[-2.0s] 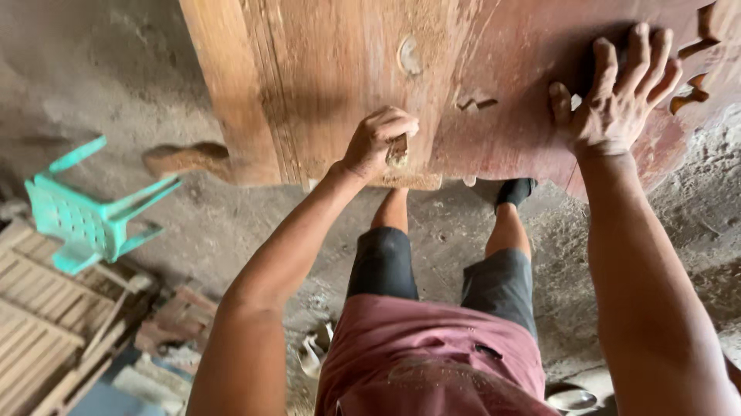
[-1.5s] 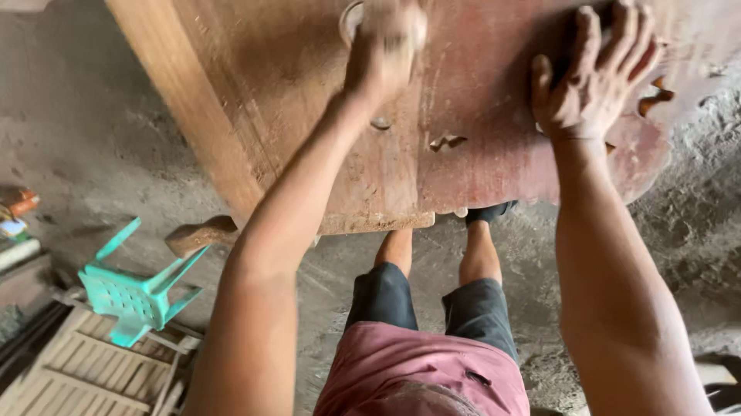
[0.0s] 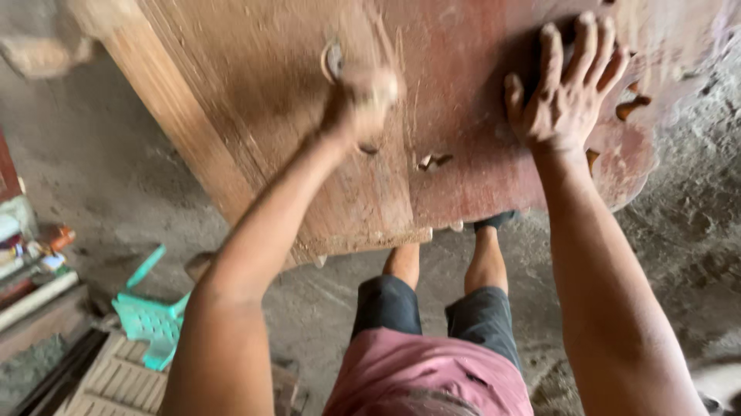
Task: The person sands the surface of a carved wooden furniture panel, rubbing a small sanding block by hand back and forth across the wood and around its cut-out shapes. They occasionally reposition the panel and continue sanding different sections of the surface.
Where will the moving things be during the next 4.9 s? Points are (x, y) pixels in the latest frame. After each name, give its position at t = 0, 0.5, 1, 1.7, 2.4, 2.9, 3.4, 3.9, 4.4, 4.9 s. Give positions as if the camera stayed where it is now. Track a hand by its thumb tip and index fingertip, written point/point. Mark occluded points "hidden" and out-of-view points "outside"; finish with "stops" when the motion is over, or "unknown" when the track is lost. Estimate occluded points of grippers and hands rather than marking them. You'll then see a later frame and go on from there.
small handheld sanding/scraping tool: (376, 92) (338, 14) (356, 59) (376, 114) (369, 111) (353, 46) (374, 152) (359, 115) (373, 99) (363, 125)
left hand: (390, 46)/(383, 71) outside/(360, 3) unknown
right hand: (516, 81)/(549, 31) (517, 83)/(551, 33) (520, 82)/(552, 30) (519, 85)/(551, 34) (521, 87)/(553, 35) (522, 83)/(557, 34) (525, 88)/(558, 34) (526, 85)/(557, 31) (532, 82)/(566, 22) (521, 79)/(562, 22)

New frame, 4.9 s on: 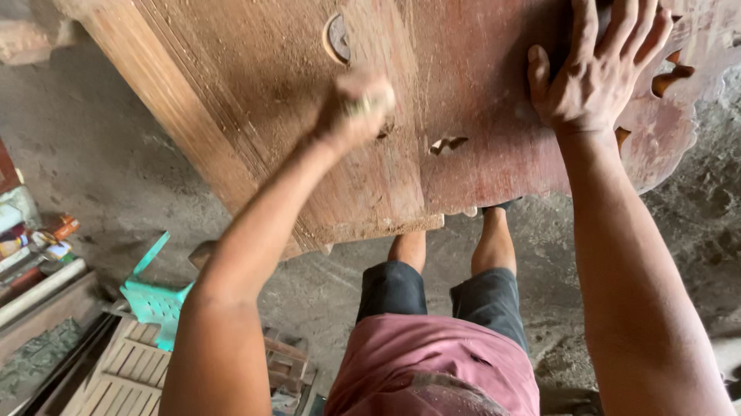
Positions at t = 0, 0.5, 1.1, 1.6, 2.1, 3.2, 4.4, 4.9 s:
small handheld sanding/scraping tool: (367, 105) (353, 62) (409, 116) (449, 93) (522, 55) outside outside outside
left hand: (394, 61)/(383, 87) (377, 63)/(370, 85) (421, 88)/(406, 111) (464, 122)/(460, 115) (527, 104)/(491, 50) (371, 80)/(326, 119) (362, 79)/(318, 119) (359, 78)/(313, 118)
right hand: (539, 50)/outside (538, 56)/outside (544, 53)/outside (550, 42)/outside (509, 97)/(517, 98) outside outside outside

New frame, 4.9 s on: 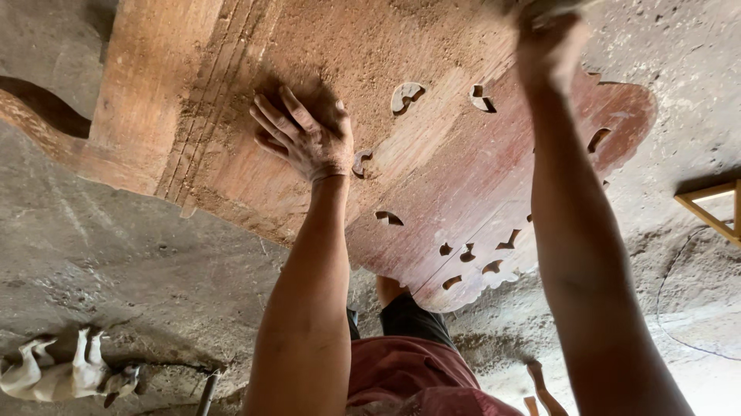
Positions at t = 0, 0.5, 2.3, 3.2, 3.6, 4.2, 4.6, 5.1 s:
small handheld sanding/scraping tool: (550, 8) hidden (526, 18) (543, 80) (540, 77) (563, 40) (474, 120) (503, 279)
left hand: (340, 95)/(273, 76) (342, 96)/(273, 76) (343, 94)/(271, 74) (340, 95)/(270, 75) (336, 96)/(267, 76) (334, 95)/(265, 78) (332, 97)/(265, 79) (329, 70)/(258, 48)

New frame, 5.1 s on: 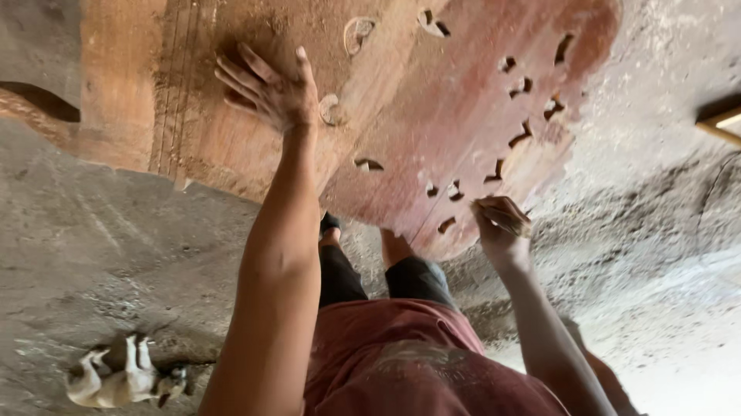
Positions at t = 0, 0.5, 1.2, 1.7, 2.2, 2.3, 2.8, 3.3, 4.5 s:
small handheld sanding/scraping tool: (505, 220) (580, 348) (519, 345) (519, 283) (558, 154) (579, 121) outside (496, 71) outside
left hand: (299, 41)/(230, 30) (265, 212)/(252, 192) (265, 214)/(254, 190) (285, 217)/(271, 203) (318, 160)/(281, 163) (306, 141)/(263, 155) (300, 135)/(262, 171) (304, 138)/(267, 172) (301, 141)/(264, 176)
right hand: (477, 201)/(480, 204) (551, 311)/(553, 316) (491, 306)/(492, 315) (492, 256)/(492, 261) (548, 139)/(545, 139) (543, 123)/(547, 120) (498, 3)/outside (475, 50)/(482, 41) outside

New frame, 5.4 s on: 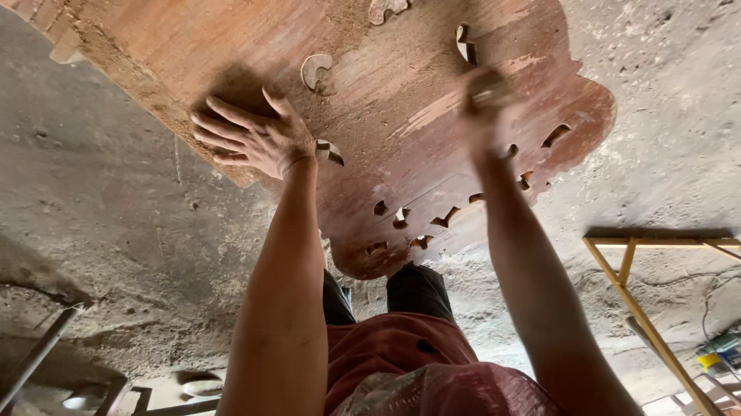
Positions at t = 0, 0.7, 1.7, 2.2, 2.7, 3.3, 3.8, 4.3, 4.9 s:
small handheld sanding/scraping tool: (490, 92) (556, 62) (506, 75) (536, 54) (574, 19) (524, 49) (505, 45) (544, 41) (560, 13)
right hand: (483, 63)/(499, 59) (522, 52)/(527, 53) (515, 34)/(510, 39) (528, 18)/(517, 29) (527, 12)/(522, 23) (523, 17)/(516, 34) (518, 7)/(509, 22) (507, 22)/(505, 29) (509, 2)/(503, 14)

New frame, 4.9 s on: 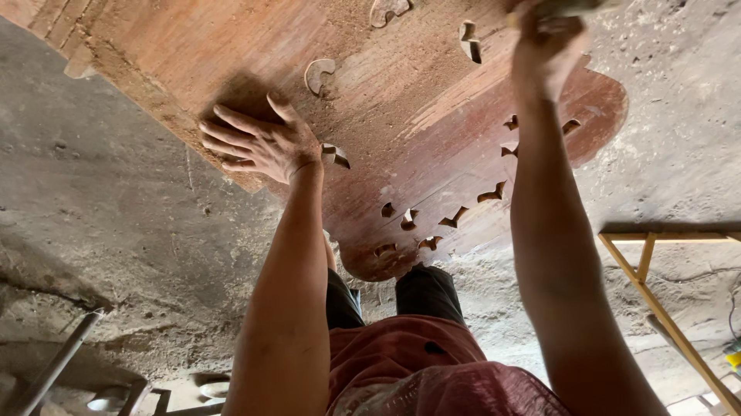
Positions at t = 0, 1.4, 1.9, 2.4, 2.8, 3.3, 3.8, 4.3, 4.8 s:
small handheld sanding/scraping tool: (567, 6) (411, 145) (446, 125) (511, 85) (488, 94) (521, 92) (558, 68) (461, 107) (401, 144)
left hand: (270, 93)/(212, 109) (268, 90)/(206, 106) (280, 77)/(212, 94) (302, 103)/(251, 69) (305, 108)/(249, 71) (304, 113)/(246, 72) (311, 116)/(257, 78) stops
right hand: outside/(509, 9) (405, 127)/(414, 113) (432, 108)/(447, 92) (475, 80)/(492, 70) (464, 88)/(477, 80) (498, 81)/(507, 77) (527, 64)/(533, 61) (463, 90)/(464, 87) (406, 116)/(403, 116)

